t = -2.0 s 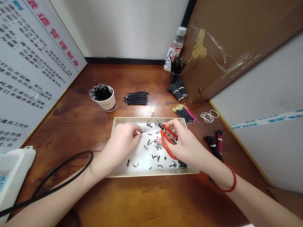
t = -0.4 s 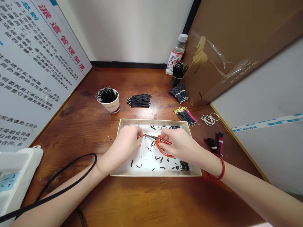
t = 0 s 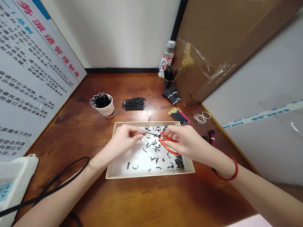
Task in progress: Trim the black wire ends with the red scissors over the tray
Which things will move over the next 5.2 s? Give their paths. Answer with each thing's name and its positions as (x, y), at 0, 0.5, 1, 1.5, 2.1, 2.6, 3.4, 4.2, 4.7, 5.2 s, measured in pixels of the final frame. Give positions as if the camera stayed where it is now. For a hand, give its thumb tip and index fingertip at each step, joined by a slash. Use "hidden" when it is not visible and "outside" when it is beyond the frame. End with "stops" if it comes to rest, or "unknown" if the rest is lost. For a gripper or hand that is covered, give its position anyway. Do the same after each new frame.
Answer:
red-handled scissors: (165, 140) (162, 140) (157, 147) (172, 169) (167, 166) (169, 170) hidden (167, 165) stops
single black wire: (145, 133) (142, 137) (145, 153) (166, 173) (176, 183) (178, 186) (168, 161) (159, 153) (162, 154) (162, 155)
left hand: (143, 135)/(146, 136) (139, 138)/(139, 140) (154, 142)/(153, 149) (159, 154)/(159, 159) (167, 158)/(168, 157) (168, 160)/(171, 162) (161, 154)/(164, 160) (159, 155)/(160, 164) (169, 155)/(162, 164) (163, 157)/(157, 163)
right hand: (163, 141)/(165, 142) (161, 140)/(160, 138) (155, 141)/(152, 141) (160, 152)/(159, 157) (166, 161)/(165, 166) (167, 164)/(167, 169) (162, 161)/(165, 161) (162, 153)/(163, 158) (164, 157)/(161, 156) (160, 158)/(164, 160)

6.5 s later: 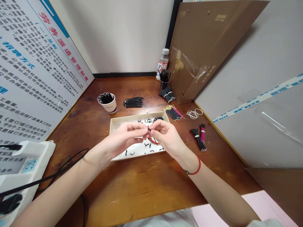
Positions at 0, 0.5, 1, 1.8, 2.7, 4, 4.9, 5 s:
red-handled scissors: (153, 139) (153, 138) (153, 138) (157, 124) (148, 133) stops
single black wire: (149, 131) (147, 133) (148, 136) (143, 115) (141, 113) stops
left hand: (152, 131)/(148, 137) (147, 135)/(146, 138) (147, 128)/(146, 133) (138, 117)/(138, 121) (139, 114)/(139, 116) (140, 116)/(140, 117) (141, 118)/(140, 118) (141, 119)/(140, 119)
right hand: (147, 131)/(150, 131) (147, 134)/(150, 134) (143, 127)/(145, 129) (152, 126)/(154, 124) (142, 133)/(145, 135) (143, 133)/(146, 135) stops

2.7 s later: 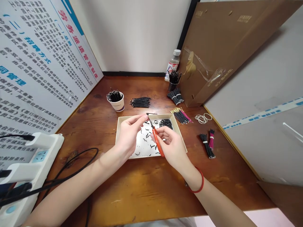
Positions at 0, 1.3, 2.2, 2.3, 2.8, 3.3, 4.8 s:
red-handled scissors: (156, 136) (157, 135) (158, 136) (158, 136) (158, 137) (158, 137) (164, 143)
single black wire: (151, 114) (151, 116) (150, 115) (149, 116) (149, 115) (147, 120) (156, 132)
left hand: (149, 115)/(148, 117) (150, 117)/(149, 118) (150, 120)/(149, 120) (150, 120)/(148, 120) (147, 122)/(147, 124) (149, 123)/(147, 124) (157, 134)/(154, 137)

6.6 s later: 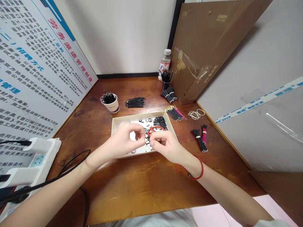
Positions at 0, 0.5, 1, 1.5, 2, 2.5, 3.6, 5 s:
single black wire: (146, 136) (140, 128) (151, 131) (137, 128) (152, 122) (149, 129) (147, 130) hidden
left hand: (143, 138)/(141, 143) (138, 128)/(139, 131) (158, 135)/(146, 144) (138, 124)/(129, 137) (146, 134)/(143, 144) (153, 128)/(144, 142) (144, 127)/(144, 126) (111, 99)/(112, 98)
right hand: (152, 144)/(159, 148) (159, 132)/(165, 142) (153, 138)/(155, 147) (158, 135)/(165, 143) (144, 128)/(151, 139) (149, 130)/(155, 138) (158, 128)/(156, 129) (174, 124)/(170, 126)

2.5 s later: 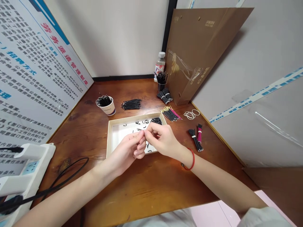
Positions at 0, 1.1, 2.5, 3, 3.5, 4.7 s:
small bunch of black wires: hidden hidden (105, 101) (101, 94) (136, 115) (138, 119)
left hand: (148, 129)/(139, 144) (140, 128)/(141, 128) (107, 102)/(108, 100) (98, 90)/(95, 89) (125, 118)/(120, 119) (140, 124)/(140, 126)
right hand: (144, 131)/(151, 140) (154, 129)/(152, 130) (170, 125)/(166, 126) (170, 124)/(167, 124) (134, 115)/(134, 110) (139, 117)/(143, 111)

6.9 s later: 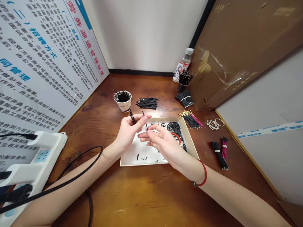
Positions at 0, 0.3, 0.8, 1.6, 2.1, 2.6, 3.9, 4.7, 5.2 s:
red-handled scissors: (175, 137) (165, 141) (173, 137) (169, 138) (169, 138) stops
small bunch of black wires: (134, 119) (139, 124) (139, 125) (143, 128) stops
left hand: (150, 116)/(150, 118) (154, 123)/(152, 124) (154, 124)/(154, 125) (155, 129)/(158, 126) (154, 129)/(159, 126) (154, 129)/(159, 126) (155, 129)/(159, 127) stops
right hand: (146, 129)/(146, 132) (166, 137)/(167, 140) (173, 139)/(173, 136) (170, 142)/(167, 137) stops

